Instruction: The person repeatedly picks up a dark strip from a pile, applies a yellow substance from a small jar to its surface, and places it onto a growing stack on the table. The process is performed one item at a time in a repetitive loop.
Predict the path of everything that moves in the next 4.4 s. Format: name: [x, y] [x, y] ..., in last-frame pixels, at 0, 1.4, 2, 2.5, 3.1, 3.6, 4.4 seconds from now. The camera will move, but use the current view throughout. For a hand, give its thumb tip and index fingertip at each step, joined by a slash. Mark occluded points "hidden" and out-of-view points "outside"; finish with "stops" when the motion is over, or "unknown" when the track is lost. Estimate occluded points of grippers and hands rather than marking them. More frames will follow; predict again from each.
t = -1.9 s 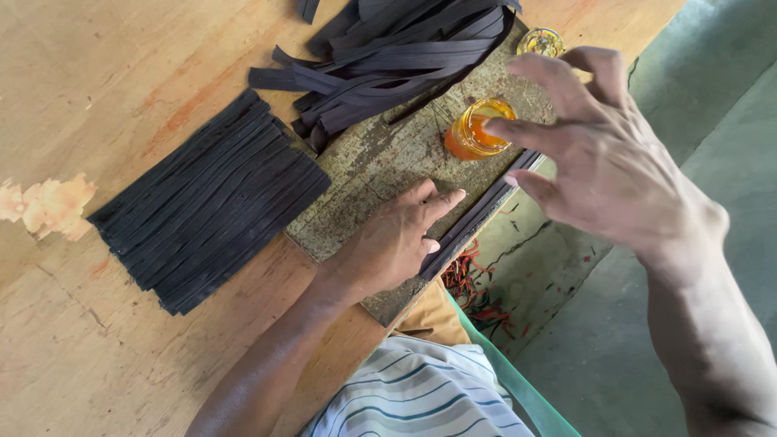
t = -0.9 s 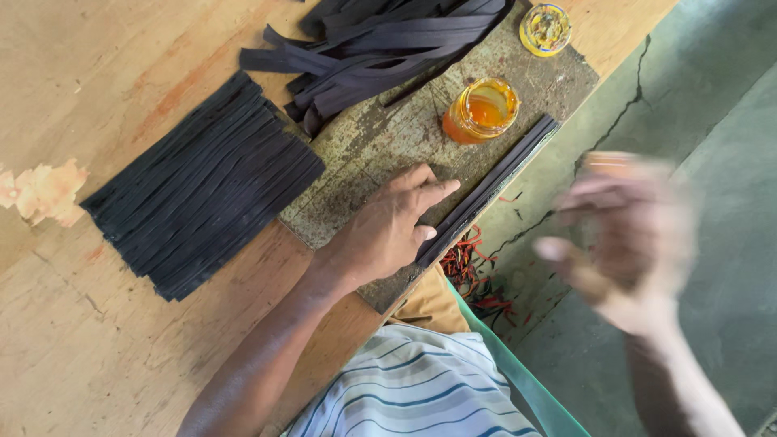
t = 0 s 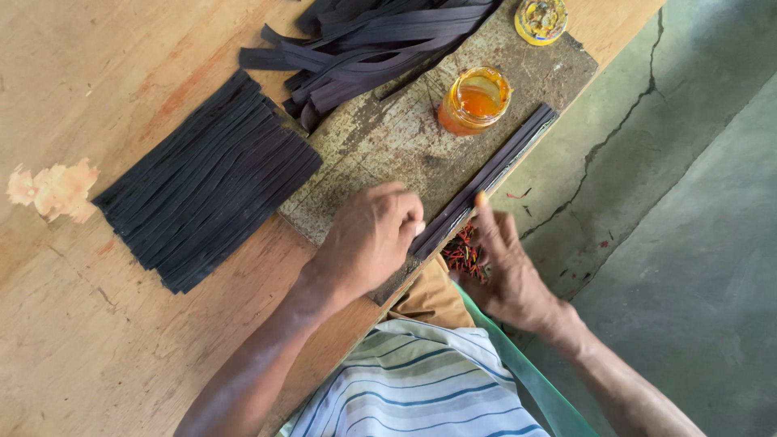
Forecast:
dark fabric strip: [483, 181] [486, 179] [486, 182] [484, 177] [478, 189] [535, 179] [492, 175]
left hand: [420, 225]/[412, 225] [413, 239]/[403, 246] [416, 235]/[408, 227] [416, 231]/[409, 209] [418, 231]/[408, 212] [542, 281]/[481, 113] [441, 229]/[415, 164]
right hand: [456, 277]/[478, 199] [471, 284]/[434, 252] [548, 202]/[541, 143] [516, 255]/[489, 219] [452, 220]/[412, 140] [633, 138]/[662, 122] [567, 115]/[616, 70]

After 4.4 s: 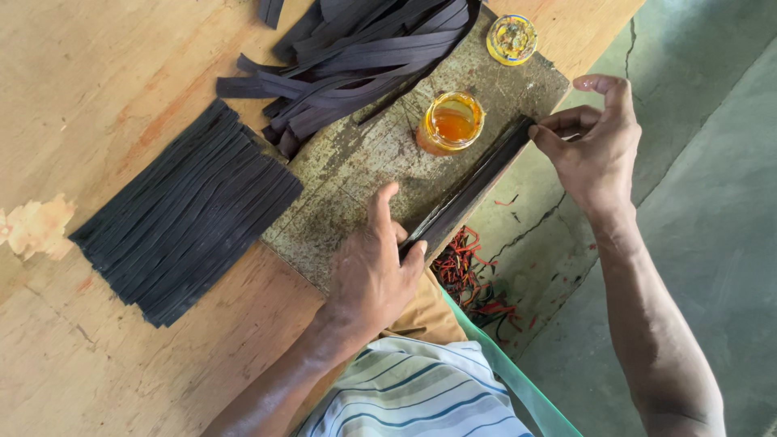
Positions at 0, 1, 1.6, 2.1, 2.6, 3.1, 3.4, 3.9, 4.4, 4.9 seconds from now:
left hand: [424, 248]/[394, 186] [421, 253]/[388, 190] [425, 254]/[390, 190] [427, 258]/[393, 194] [428, 262]/[385, 195] [435, 275]/[393, 194] [428, 267]/[393, 193] [437, 243]/[424, 170] [429, 210]/[414, 183] [426, 211]/[414, 195]
right hand: [539, 129]/[581, 86] [518, 154]/[577, 73] [493, 180]/[570, 81] [491, 180]/[570, 82] [537, 143]/[583, 70] [489, 169]/[462, 121] [492, 158]/[456, 122] [503, 169]/[473, 122] [568, 193]/[621, 112] [515, 215]/[539, 125]

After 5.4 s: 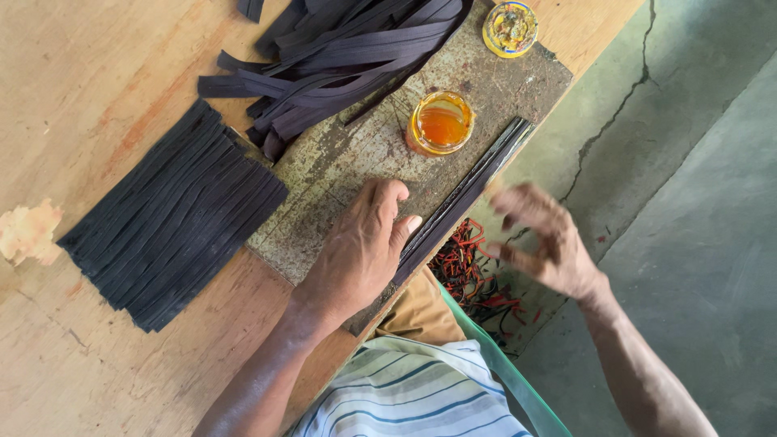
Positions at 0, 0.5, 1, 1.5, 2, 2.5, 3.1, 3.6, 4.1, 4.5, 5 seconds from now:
dark fabric strip: [463, 199] [463, 199] [463, 199] [463, 199] [463, 199] [463, 199] [463, 199] [463, 199] [468, 194] [474, 207] [401, 248]
left hand: [416, 216]/[402, 199] [414, 215]/[400, 198] [411, 213]/[402, 198] [407, 208]/[401, 199] [406, 210]/[399, 199] [404, 211]/[398, 199] [403, 210]/[397, 200] [409, 209]/[404, 199] [455, 220]/[451, 198] [456, 227]/[458, 165] [335, 303]/[327, 237]
right hand: [493, 250]/[497, 192] [482, 230]/[524, 139] [458, 265]/[482, 189] [461, 297]/[421, 261] [463, 308]/[432, 262] [466, 299]/[421, 269] [470, 293]/[431, 253] [529, 213]/[507, 167] [532, 131]/[568, 60] [559, 186]/[599, 100] [535, 193]/[557, 140]

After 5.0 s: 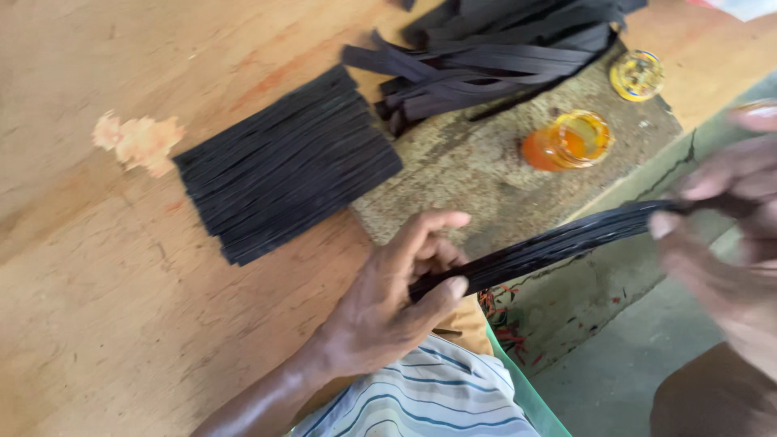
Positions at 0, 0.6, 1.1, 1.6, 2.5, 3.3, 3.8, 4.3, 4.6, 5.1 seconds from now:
dark fabric strip: [552, 246] [341, 198] [316, 201] [316, 204] [317, 213] stops
dark fabric strip: hidden hidden hidden hidden hidden [453, 182] [579, 221] [589, 218] [575, 220] [576, 218]
left hand: [463, 282]/[466, 220] [266, 240]/[236, 199] [244, 246]/[199, 207] [252, 267]/[183, 207] [485, 147]/[505, 114] [408, 198]/[437, 166] [445, 254]/[453, 233] [516, 279]/[512, 262] [509, 276]/[506, 269] [509, 271]/[506, 263]
right hand: [657, 229]/[705, 187] [433, 149]/[434, 78] [397, 149]/[397, 88] [399, 150]/[399, 91] [564, 157]/[614, 99] [455, 181]/[484, 110] [665, 221]/[686, 196] [668, 173]/[732, 142] [651, 172]/[710, 142] [651, 172]/[714, 134]

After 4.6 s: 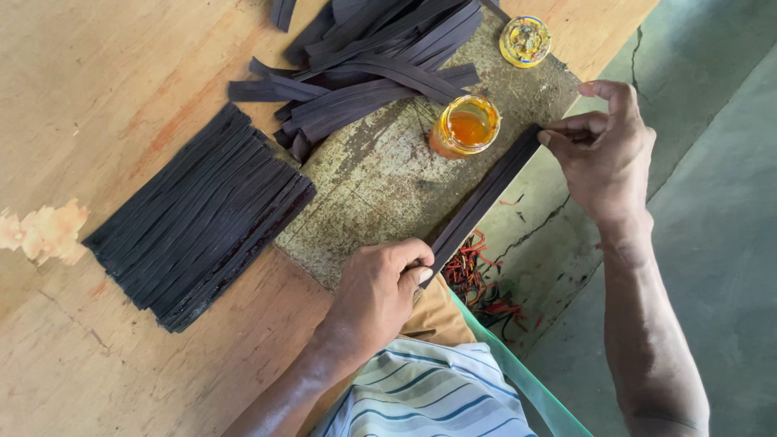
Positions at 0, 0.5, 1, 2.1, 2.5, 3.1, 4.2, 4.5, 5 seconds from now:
left hand: [433, 269]/[428, 264] [432, 264]/[427, 257] [424, 264]/[403, 235] [452, 266]/[438, 204] [443, 233]/[441, 194] [418, 237]/[435, 202] [423, 239]/[451, 202] stops
right hand: [546, 132]/[584, 92] [543, 132]/[578, 86] [502, 184]/[567, 82] [510, 195]/[520, 115] [491, 179]/[468, 129] [509, 181]/[492, 143] [507, 220]/[536, 123] [498, 246]/[513, 165] [487, 235]/[532, 140]

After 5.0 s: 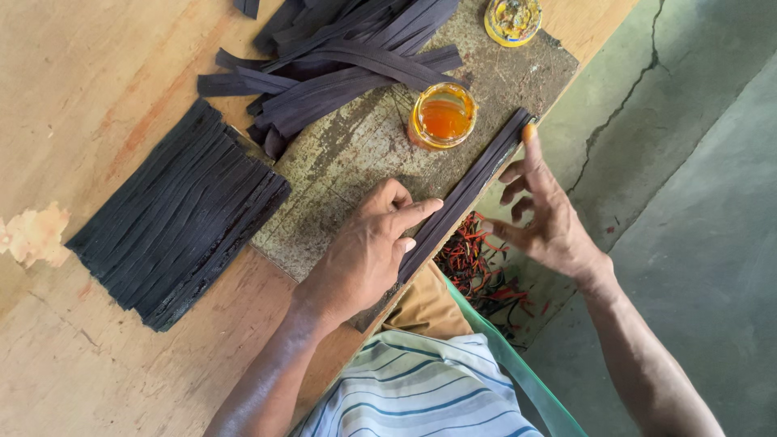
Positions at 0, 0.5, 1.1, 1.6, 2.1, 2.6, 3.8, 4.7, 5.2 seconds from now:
left hand: [411, 245]/[440, 201] [405, 255]/[436, 204] [404, 258]/[429, 209] [415, 225]/[409, 217] [413, 223]/[405, 213] [406, 234]/[411, 214] [400, 261]/[389, 262] [395, 256]/[387, 267] [394, 259]/[387, 269]
right hand: [485, 231]/[531, 128] [475, 267]/[475, 205] [481, 290]/[440, 246] [502, 231]/[493, 164] [483, 161]/[451, 126] [617, 237]/[636, 183] [455, 293]/[446, 238] [454, 302]/[431, 262] [493, 252]/[474, 212]

